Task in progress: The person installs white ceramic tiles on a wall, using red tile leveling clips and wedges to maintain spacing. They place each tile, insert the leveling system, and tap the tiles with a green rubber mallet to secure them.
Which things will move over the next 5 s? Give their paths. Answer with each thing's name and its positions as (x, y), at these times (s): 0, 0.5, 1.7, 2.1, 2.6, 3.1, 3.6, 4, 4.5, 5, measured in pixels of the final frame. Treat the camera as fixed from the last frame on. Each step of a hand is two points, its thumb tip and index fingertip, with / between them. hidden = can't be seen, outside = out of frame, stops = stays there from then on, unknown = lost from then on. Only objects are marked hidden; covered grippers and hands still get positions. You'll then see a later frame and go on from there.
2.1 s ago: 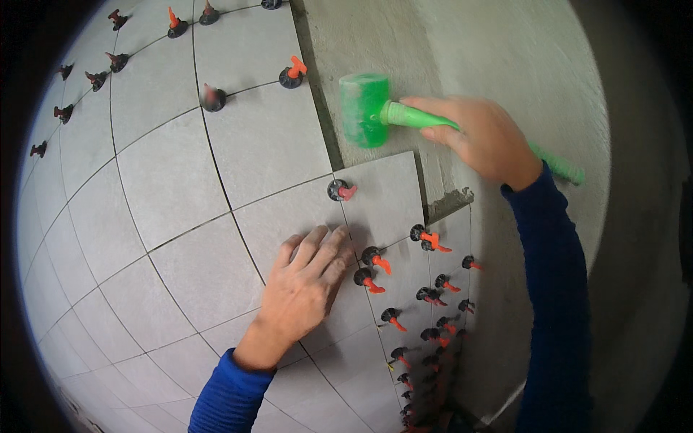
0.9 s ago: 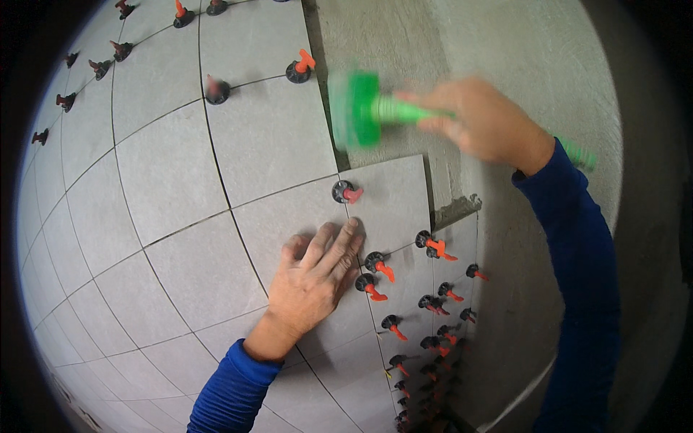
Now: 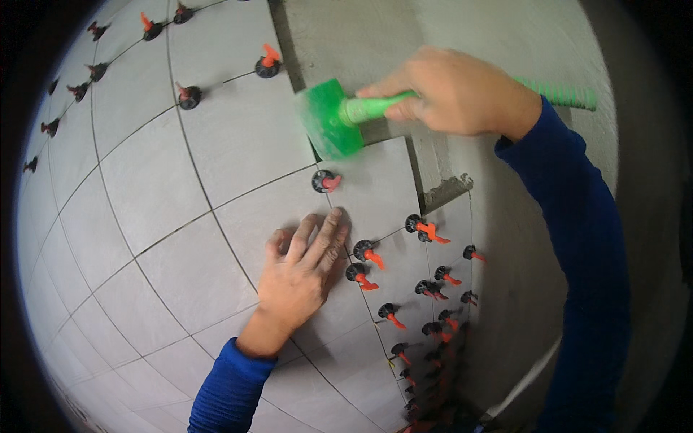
green rubber mallet: (361, 110) (382, 105) (486, 238) (472, 236) (448, 198) (452, 204) (471, 190) (416, 136) (372, 111) (367, 114)
left hand: (335, 265)/(345, 227) (325, 264)/(341, 229) (300, 265)/(322, 242) (295, 261)/(311, 239) (299, 269)/(314, 249) (316, 274)/(341, 248) (324, 274)/(339, 234) (335, 268)/(343, 229) (338, 265)/(343, 228) unknown
right hand: (393, 106)/(369, 87) (422, 119)/(406, 91) (478, 259)/(490, 232) (470, 258)/(476, 232) (454, 225)/(447, 211) (459, 218)/(446, 210) (470, 211)/(469, 182) (434, 160)/(428, 128) (392, 112)/(381, 98) (388, 119)/(364, 100)

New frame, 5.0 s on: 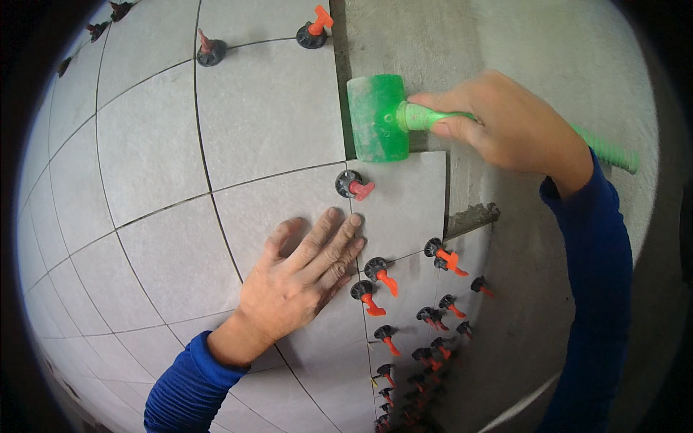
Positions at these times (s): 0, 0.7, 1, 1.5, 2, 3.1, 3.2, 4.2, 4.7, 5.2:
green rubber mallet: (416, 117) (436, 99) (519, 124) (559, 273) (546, 328) (499, 399) (498, 400) outside outside outside
right hand: (439, 128)/(415, 100) (456, 114)/(444, 89) (527, 152)/(534, 121) (549, 284)/(562, 256) (538, 331)/(536, 324) (491, 405)/(500, 387) (491, 405)/(500, 387) outside outside outside

